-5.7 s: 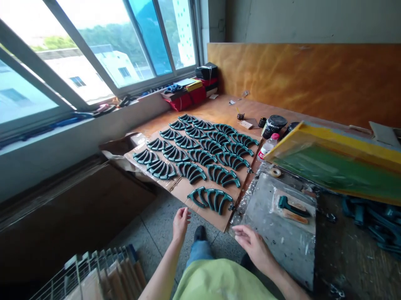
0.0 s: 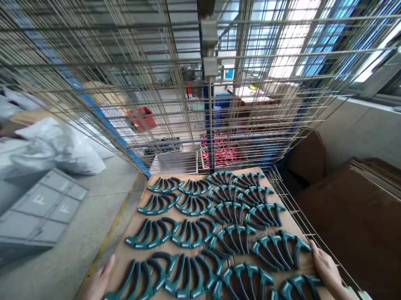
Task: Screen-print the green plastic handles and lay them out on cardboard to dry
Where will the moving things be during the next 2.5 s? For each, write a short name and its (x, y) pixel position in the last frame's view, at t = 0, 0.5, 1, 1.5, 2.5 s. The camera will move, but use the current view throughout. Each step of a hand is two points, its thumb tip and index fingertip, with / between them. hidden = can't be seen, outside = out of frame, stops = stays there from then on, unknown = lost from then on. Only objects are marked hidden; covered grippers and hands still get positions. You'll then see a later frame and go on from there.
hinged wire rack shelf: (210, 108) (210, 108) (212, 116) (221, 147) (224, 238)
right hand: (307, 241)/(307, 252) (301, 240)/(302, 253) (344, 288)/outside outside outside

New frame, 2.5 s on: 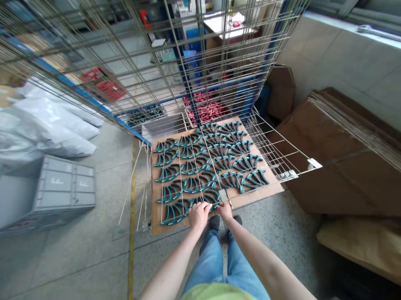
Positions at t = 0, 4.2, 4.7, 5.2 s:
right hand: (215, 207)/(216, 204) outside outside unknown

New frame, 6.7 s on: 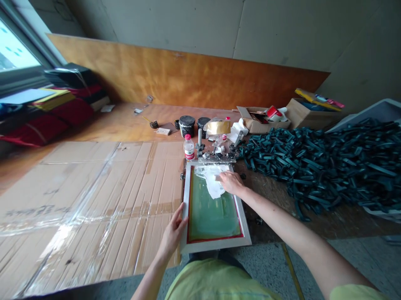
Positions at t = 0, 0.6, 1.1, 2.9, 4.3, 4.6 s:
yellow-edged printing screen frame: (214, 208) (214, 206) (218, 207) (220, 156) stops
small pale squeegee: (219, 179) (218, 187) (218, 159) (215, 150) stops
green plastic handle: hidden hidden hidden hidden (245, 159) (251, 168)
bunch of green plastic handles: hidden hidden (254, 158) (262, 152) (266, 168) (273, 183)
left hand: (187, 217)/(182, 205) (188, 217)/(180, 207) (174, 204)/(181, 201) (257, 171)/(253, 168) (258, 174)/(250, 165) unknown
right hand: (223, 181)/(221, 180) (226, 189)/(221, 191) (226, 158)/(224, 149) (256, 142)/(256, 141) (253, 165)/(246, 160) (259, 175)/(254, 170)

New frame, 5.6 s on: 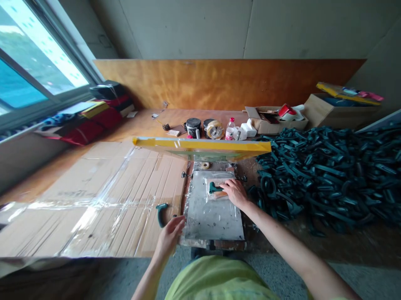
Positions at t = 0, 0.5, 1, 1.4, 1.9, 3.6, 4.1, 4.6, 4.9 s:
yellow-edged printing screen frame: (204, 150) (207, 149) (207, 205) (207, 204) (207, 204) (199, 150) (199, 150) (202, 195) (207, 204)
small pale squeegee: hidden hidden (214, 165) (213, 175) (213, 183) hidden hidden (213, 156) (211, 164)
green plastic handle: (216, 188) (213, 187) hidden hidden hidden hidden (150, 219) stops
green plastic handle: hidden hidden hidden hidden hidden (255, 187) (216, 189) hidden hidden
left hand: (185, 220)/(186, 218) (156, 153)/(169, 152) (179, 204)/(177, 195) (181, 205)/(181, 198) (181, 205)/(181, 199) unknown
right hand: (224, 190)/(219, 187) (213, 193)/(213, 182) (221, 169)/(219, 156) (217, 177)/(216, 177) (221, 185)/(217, 188) (260, 183)/(259, 183) (223, 191)/(219, 191) unknown

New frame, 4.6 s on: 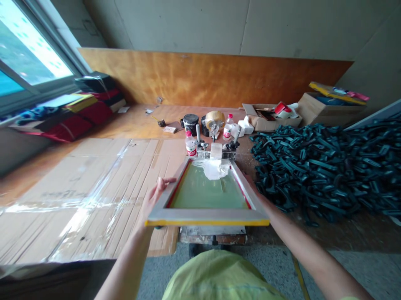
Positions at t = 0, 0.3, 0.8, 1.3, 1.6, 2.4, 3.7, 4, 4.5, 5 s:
yellow-edged printing screen frame: (208, 190) (209, 199) (209, 199) (209, 201) (211, 173) (200, 144) (210, 193) (209, 200) stops
small pale squeegee: (216, 151) (214, 159) (220, 180) (216, 162) (216, 150) (216, 150) (216, 150) (214, 160) (220, 177) (215, 158)
left hand: (166, 181)/(175, 182) (181, 202)/(178, 194) (181, 203)/(179, 197) (180, 200)/(177, 193) (161, 165)/(172, 166) unknown

